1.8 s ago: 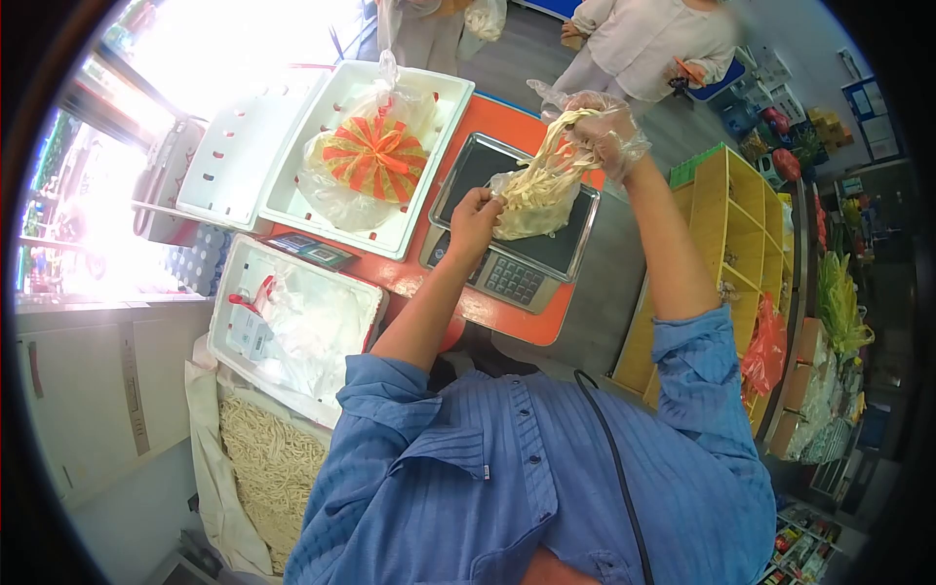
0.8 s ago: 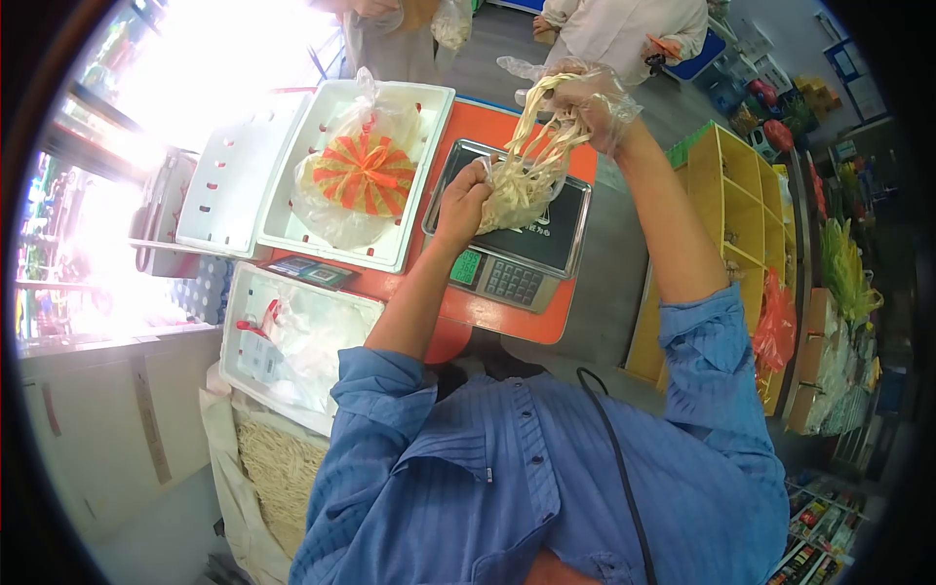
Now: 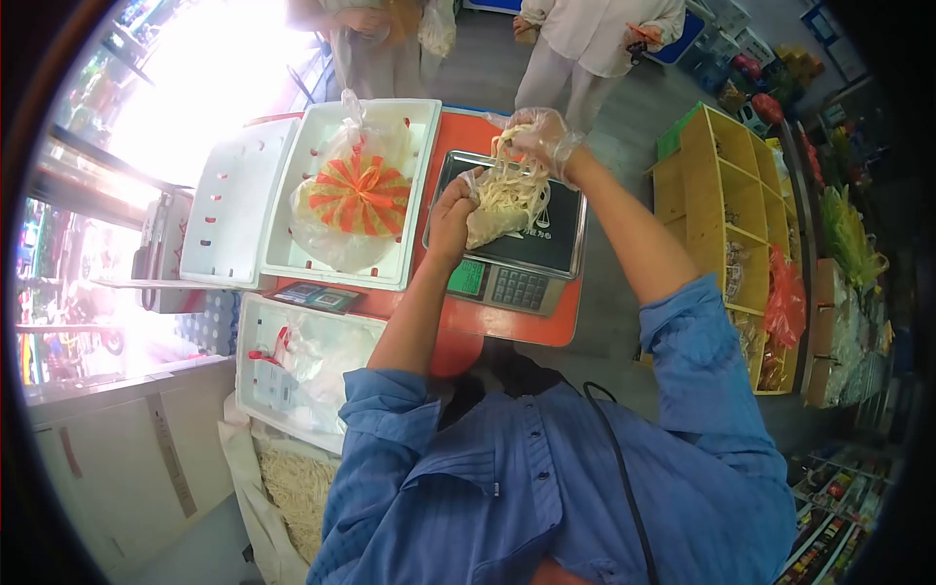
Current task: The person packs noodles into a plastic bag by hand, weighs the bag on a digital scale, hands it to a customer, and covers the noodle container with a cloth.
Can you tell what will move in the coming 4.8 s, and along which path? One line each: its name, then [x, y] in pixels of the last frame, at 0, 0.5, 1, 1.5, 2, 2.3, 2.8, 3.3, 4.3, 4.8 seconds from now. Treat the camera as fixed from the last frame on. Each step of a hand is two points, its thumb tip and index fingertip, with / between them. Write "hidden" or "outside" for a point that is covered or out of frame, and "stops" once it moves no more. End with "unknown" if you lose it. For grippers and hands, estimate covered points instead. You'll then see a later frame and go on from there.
clear plastic bag of noodles: [499, 211] [435, 263] [270, 526] [307, 563] [300, 557] [305, 548] [309, 541] [309, 544] [313, 539] [320, 538]
handful of wide noodles: [516, 158] [456, 152] [227, 536] outside outside outside [280, 525] hidden hidden hidden
left hand: [476, 203]/[486, 188] [399, 228]/[410, 227] [262, 535]/[258, 530] [303, 569]/[302, 566] [302, 554]/[287, 546] [302, 547]/[299, 541] [306, 545]/[314, 547] [312, 546]/[306, 539] [318, 548]/[321, 544] [315, 558]/[314, 551]
right hand: [513, 141]/[510, 138] [437, 126]/[425, 116] [208, 534]/[203, 533] outside outside outside [284, 524]/[270, 521] [301, 536]/[294, 535] [261, 500]/[258, 496] [340, 524]/[326, 512]

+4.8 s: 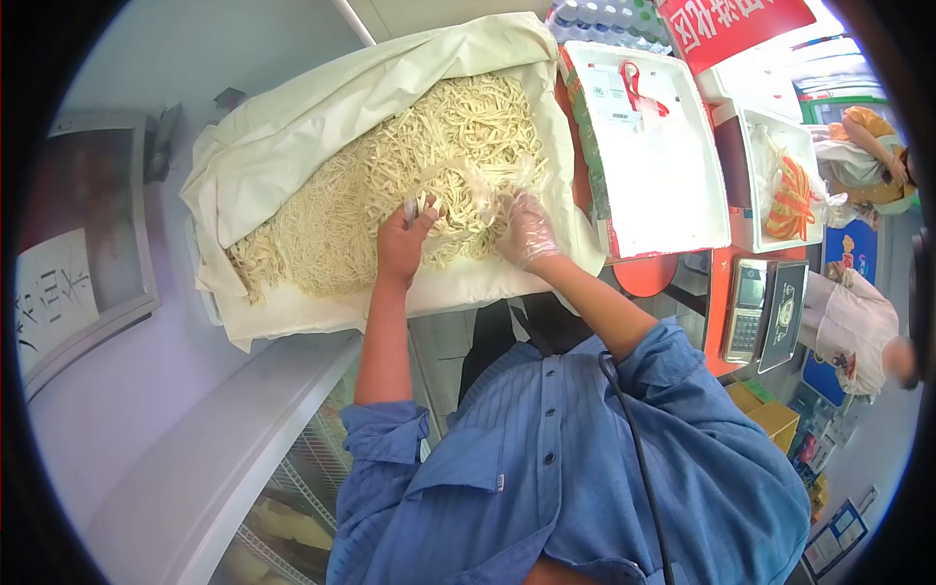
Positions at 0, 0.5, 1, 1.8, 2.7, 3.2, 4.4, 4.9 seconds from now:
clear plastic bag of noodles: [462, 205] [458, 208] [452, 204] [456, 205] [834, 361] [809, 342] [805, 335] [805, 335]
left hand: [435, 210]/[432, 200] [439, 224]/[416, 202] [468, 230]/[468, 213] [419, 217]/[423, 212] [853, 342]/[847, 341] [833, 326]/[829, 312] [723, 301]/[718, 295] [739, 313]/[734, 305]
right hand: [497, 229]/[506, 202] [506, 223]/[506, 221] [463, 233]/[476, 220] [490, 190]/[499, 188] [834, 398]/[838, 396] [812, 379]/[811, 370] [746, 403]/[745, 398] [812, 329]/[816, 323]

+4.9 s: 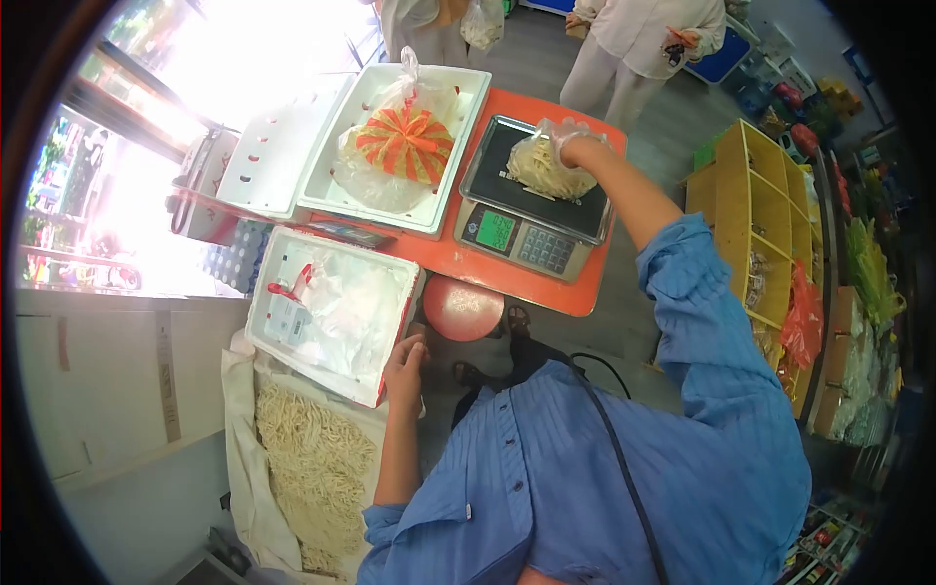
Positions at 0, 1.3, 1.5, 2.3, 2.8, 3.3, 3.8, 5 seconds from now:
clear plastic bag of noodles: [548, 168] [550, 163] [553, 162] [559, 157] [563, 156] [568, 157] [566, 160] [555, 162]
handful of wide noodles: hidden hidden hidden hidden [581, 123] [584, 125] [592, 85] hidden
left hand: [419, 343]/[421, 336] [459, 277]/[459, 272] [459, 274]/[459, 267] [473, 269]/[473, 264] [539, 182]/[524, 159] [536, 129]/[532, 139] [531, 135]/[531, 144] [526, 146]/[524, 138]
right hand: [551, 147]/[553, 132] [587, 161]/[582, 145] [592, 147]/[588, 132] [584, 143]/[575, 125] [589, 122]/[579, 103] [580, 116]/[574, 102] [599, 80]/[598, 79] [574, 169]/[567, 143]

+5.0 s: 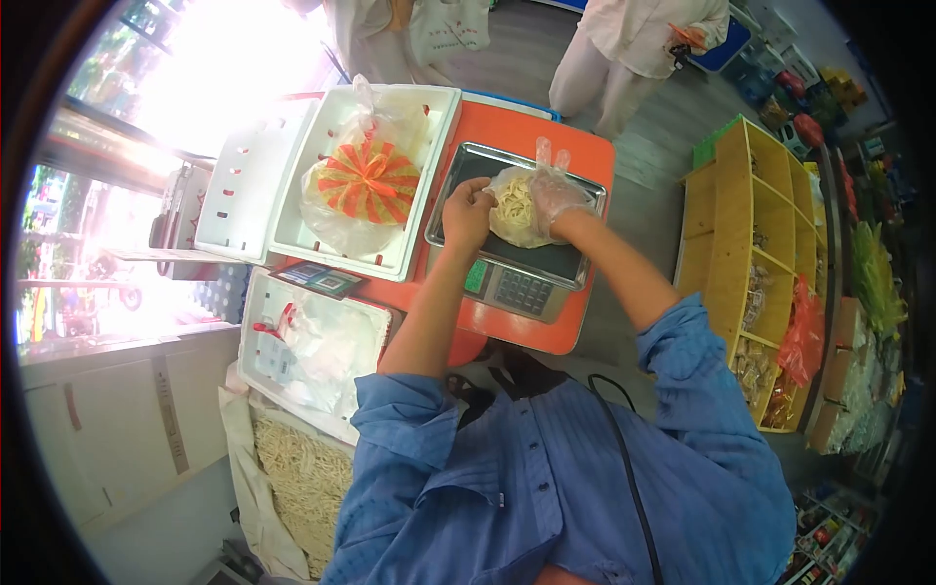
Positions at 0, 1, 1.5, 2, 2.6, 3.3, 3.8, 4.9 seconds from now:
handful of wide noodles: hidden [553, 136] [582, 81] [585, 49] [550, 138] [549, 140] [566, 128] [650, 84]
left hand: [488, 196]/[487, 182] [486, 197]/[484, 185] [491, 196]/[486, 180] [560, 182]/[549, 141] [540, 174]/[532, 159] [540, 186]/[530, 170] [545, 180]/[540, 181] [524, 205]/[521, 193]
right hand: [547, 211]/[540, 178] [562, 133]/[544, 114] [607, 76]/[571, 55] [607, 49]/[577, 28] [554, 152]/[540, 128] [555, 141]/[540, 128] [582, 121]/[555, 106] [702, 38]/[675, 30]

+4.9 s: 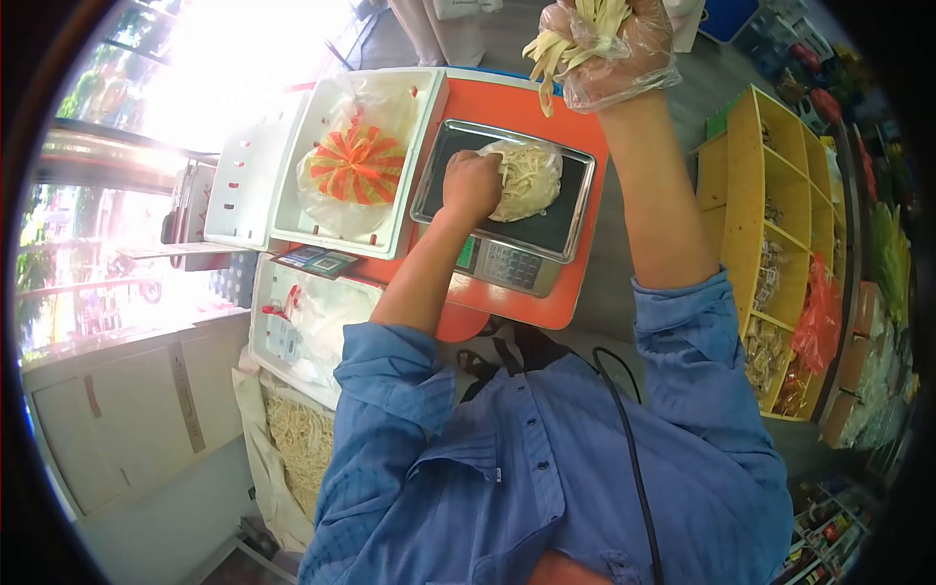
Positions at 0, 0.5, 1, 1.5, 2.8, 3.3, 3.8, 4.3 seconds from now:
handful of wide noodles: [582, 35] [590, 90] [474, 243] [260, 473] hidden hidden hidden hidden
left hand: [499, 178]/[497, 166] [414, 206]/[413, 192] [346, 409]/[349, 402] [352, 503]/[353, 497] [342, 503]/[344, 496] [296, 482]/[298, 478] [245, 434]/[243, 432] [248, 427]/[245, 426]
right hand: outside [680, 4]/outside [493, 228]/[445, 203] [254, 466]/[247, 464] [310, 471]/[312, 461] [430, 418]/[435, 410] [551, 426]/[556, 418] [520, 465]/[527, 457]

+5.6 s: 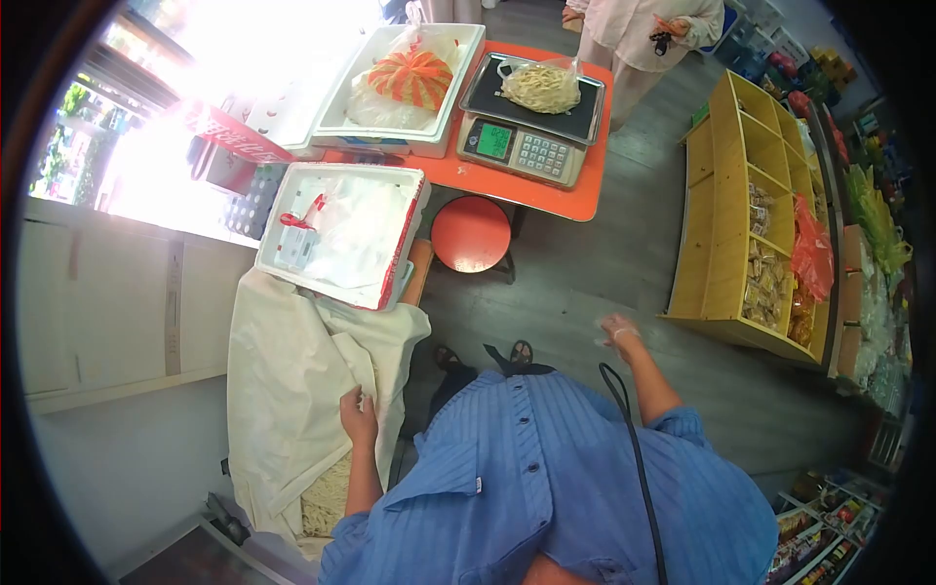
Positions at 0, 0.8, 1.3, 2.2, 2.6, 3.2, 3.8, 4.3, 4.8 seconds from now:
left hand: [368, 399]/[359, 387] [370, 298]/[369, 284] [363, 274]/[362, 263] [414, 254]/[409, 245] [419, 287]/[415, 279] [416, 259]/[412, 252] [367, 292]/[364, 287] [385, 204]/[374, 186] [395, 151]/[407, 157]
right hand: [600, 320]/[597, 317] [531, 149]/[541, 123] [545, 250]/[547, 250] [610, 297]/[605, 281] [613, 279]/[607, 275] [610, 294]/[607, 281] [551, 229]/[552, 232] [432, 104]/[377, 134] [437, 132]/[393, 159]

